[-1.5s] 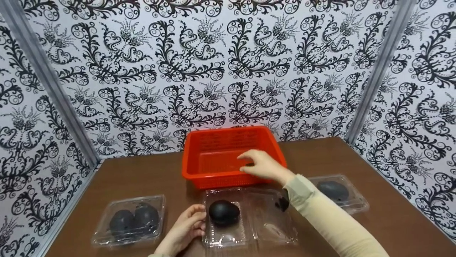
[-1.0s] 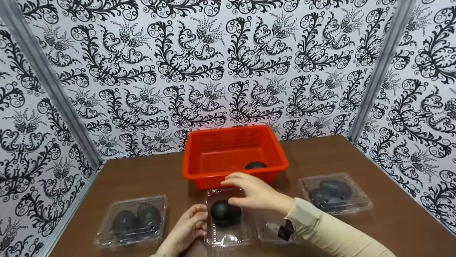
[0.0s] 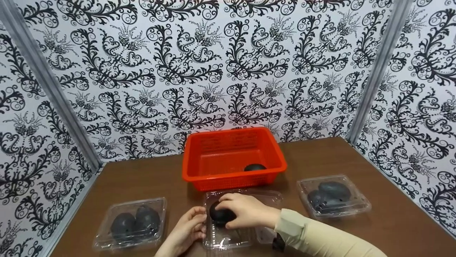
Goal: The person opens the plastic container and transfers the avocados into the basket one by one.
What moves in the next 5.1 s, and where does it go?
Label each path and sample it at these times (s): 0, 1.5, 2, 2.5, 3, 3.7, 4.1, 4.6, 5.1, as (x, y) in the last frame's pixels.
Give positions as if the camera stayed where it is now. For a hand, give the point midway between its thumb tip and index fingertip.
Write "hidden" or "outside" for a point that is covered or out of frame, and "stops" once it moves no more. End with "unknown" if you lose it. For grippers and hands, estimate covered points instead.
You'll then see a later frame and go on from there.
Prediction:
dark avocado: (222, 214) (222, 222) (223, 227) (223, 230) (223, 231) (224, 231) (224, 228) (225, 224) (225, 221)
right hand: (223, 220) (222, 225) (223, 233) (224, 235) (224, 236) (224, 236) (224, 234) (225, 229) (224, 226)

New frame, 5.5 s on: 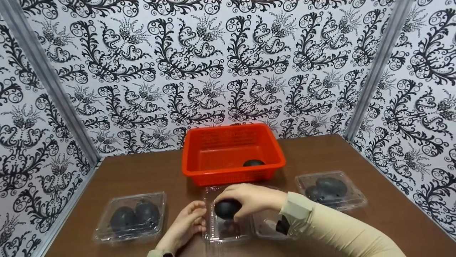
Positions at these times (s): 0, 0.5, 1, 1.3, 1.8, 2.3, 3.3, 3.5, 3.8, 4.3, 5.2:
dark avocado: (228, 208) (228, 203) (229, 199) (229, 196) (232, 188) (233, 180) (230, 169) (228, 165) (228, 160) (227, 157) (226, 154)
right hand: (227, 212) (227, 205) (228, 202) (228, 199) (230, 192) (230, 184) (227, 171) (226, 168) (225, 163) (224, 160) (226, 157)

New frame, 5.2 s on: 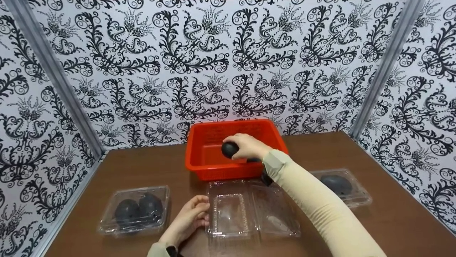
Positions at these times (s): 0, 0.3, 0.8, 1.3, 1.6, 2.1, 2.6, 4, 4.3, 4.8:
dark avocado: (230, 149) (230, 151) (229, 155) (230, 157) (231, 158) (232, 158) (234, 159) (239, 161) stops
right hand: (230, 153) (229, 154) (228, 158) (229, 160) (230, 161) (232, 162) (233, 163) (254, 169) (260, 195) (297, 181)

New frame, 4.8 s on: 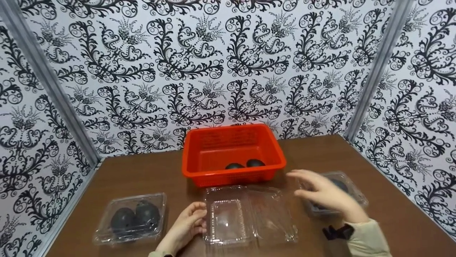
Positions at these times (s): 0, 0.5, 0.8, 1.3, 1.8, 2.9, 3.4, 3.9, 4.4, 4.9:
clear plastic clamshell container: (250, 215) (250, 215) (250, 215) (248, 216) (251, 222) (255, 217) (233, 195) (193, 168) (150, 155) (116, 159)
left hand: (208, 212) (207, 212) (208, 213) (207, 214) (208, 215) (208, 210) (182, 197) (147, 185) (110, 176) (85, 179)
right hand: (293, 186) (345, 178) (348, 183) stops

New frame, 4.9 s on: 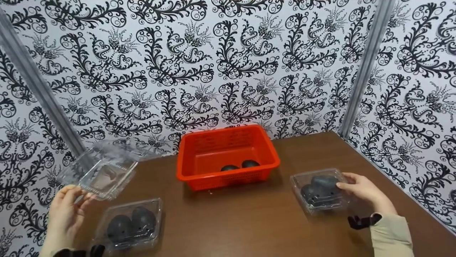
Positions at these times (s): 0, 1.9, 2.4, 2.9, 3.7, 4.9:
clear plastic clamshell container: (109, 167) hidden (109, 186) stops

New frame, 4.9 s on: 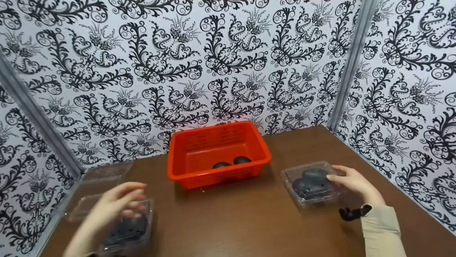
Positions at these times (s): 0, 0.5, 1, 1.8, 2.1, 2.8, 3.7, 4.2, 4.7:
clear plastic container with two avocados: (313, 183) (313, 183) (313, 183) (314, 182) (313, 183) (310, 185) (299, 190) (289, 194) (275, 198)
left hand: (146, 192) (237, 205) (281, 197) (294, 191) (293, 192) (289, 193) (276, 198) (266, 201) (252, 206)
right hand: (333, 174) (334, 169) (340, 172) (339, 177) (338, 178) (335, 180) (323, 184) (314, 189) (302, 194)

